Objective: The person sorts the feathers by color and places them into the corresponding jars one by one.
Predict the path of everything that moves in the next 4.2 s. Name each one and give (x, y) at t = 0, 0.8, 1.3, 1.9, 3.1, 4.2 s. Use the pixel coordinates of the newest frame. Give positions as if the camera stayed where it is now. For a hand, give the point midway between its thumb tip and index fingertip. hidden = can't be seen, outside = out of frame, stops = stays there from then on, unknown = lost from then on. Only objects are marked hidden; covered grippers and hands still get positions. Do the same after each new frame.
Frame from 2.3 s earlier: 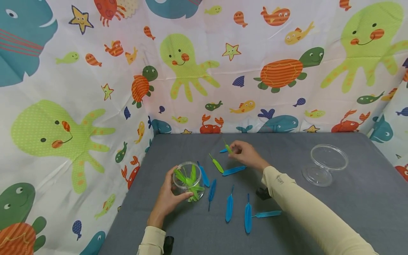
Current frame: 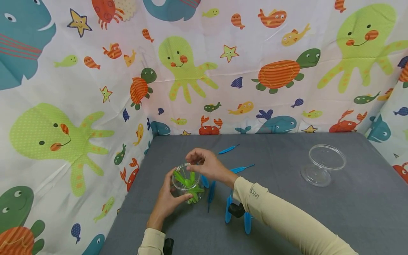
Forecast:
green feather: (216, 166) (216, 166) (216, 166) (216, 166) (214, 163) (213, 154)
right hand: (189, 163) (203, 155) (214, 153) (217, 157) (215, 163) (215, 157)

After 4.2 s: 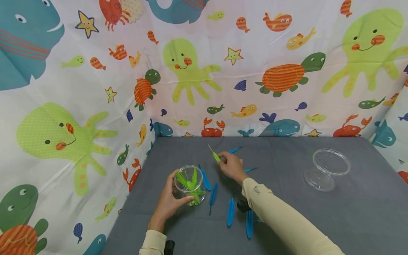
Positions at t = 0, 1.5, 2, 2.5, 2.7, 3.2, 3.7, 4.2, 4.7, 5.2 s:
green feather: (215, 156) (201, 153) (192, 158) (190, 162) hidden hidden hidden hidden hidden hidden
right hand: (218, 159) (202, 158) (195, 165) (192, 168) (192, 169) (195, 166) (215, 170) (234, 174) (247, 177) (262, 178)

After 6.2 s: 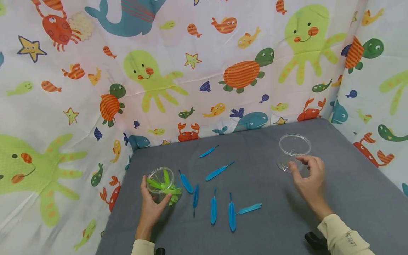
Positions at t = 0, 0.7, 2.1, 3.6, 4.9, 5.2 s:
wide clear jar: (293, 152) (294, 153) (278, 165) stops
blue feather: (214, 209) (214, 209) (214, 209) (214, 209) (218, 207) (219, 200)
left hand: (160, 183) (156, 182) (158, 178) (212, 198) (220, 210) (221, 202)
right hand: (292, 160) (302, 142) (280, 154) stops

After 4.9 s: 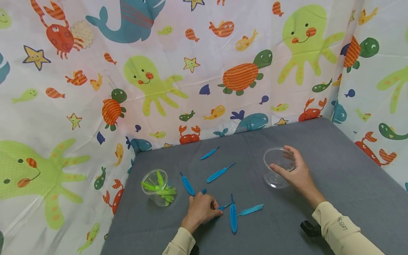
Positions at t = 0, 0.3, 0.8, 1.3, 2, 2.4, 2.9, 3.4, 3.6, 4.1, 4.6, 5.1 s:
blue feather: (219, 209) (220, 202) (219, 193) (224, 172) (234, 166) (242, 160) (252, 154) (263, 151) (267, 150) (274, 150) (275, 151) (275, 162)
left hand: (221, 211) (222, 204) (224, 185) (227, 173) (237, 163) (245, 158) (254, 153) (265, 150) (269, 149) (276, 149) stops

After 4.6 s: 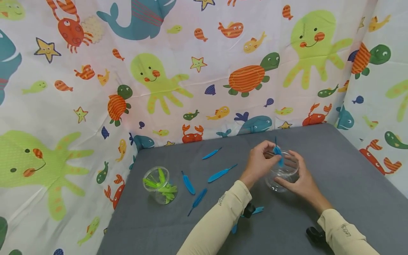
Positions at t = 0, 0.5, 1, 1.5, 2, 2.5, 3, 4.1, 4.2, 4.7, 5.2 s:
blue feather: (279, 154) (279, 165) (279, 176) stops
blue feather: (219, 174) (219, 174) (219, 174) (219, 174) (222, 173) (224, 172) (230, 163) (246, 149) (249, 148) (257, 147) (269, 149)
left hand: (281, 152) (283, 153) (255, 139) (231, 155) (223, 175) (224, 173) (229, 165) (248, 147) (250, 147) (258, 146) (270, 149)

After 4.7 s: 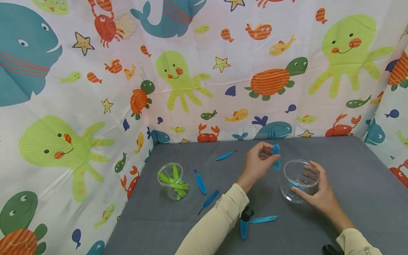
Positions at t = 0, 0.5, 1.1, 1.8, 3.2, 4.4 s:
blue feather: (277, 154) (289, 156) (296, 160) (297, 180) stops
left hand: (278, 153) (291, 157) (296, 161) (299, 161) (226, 159) (219, 174)

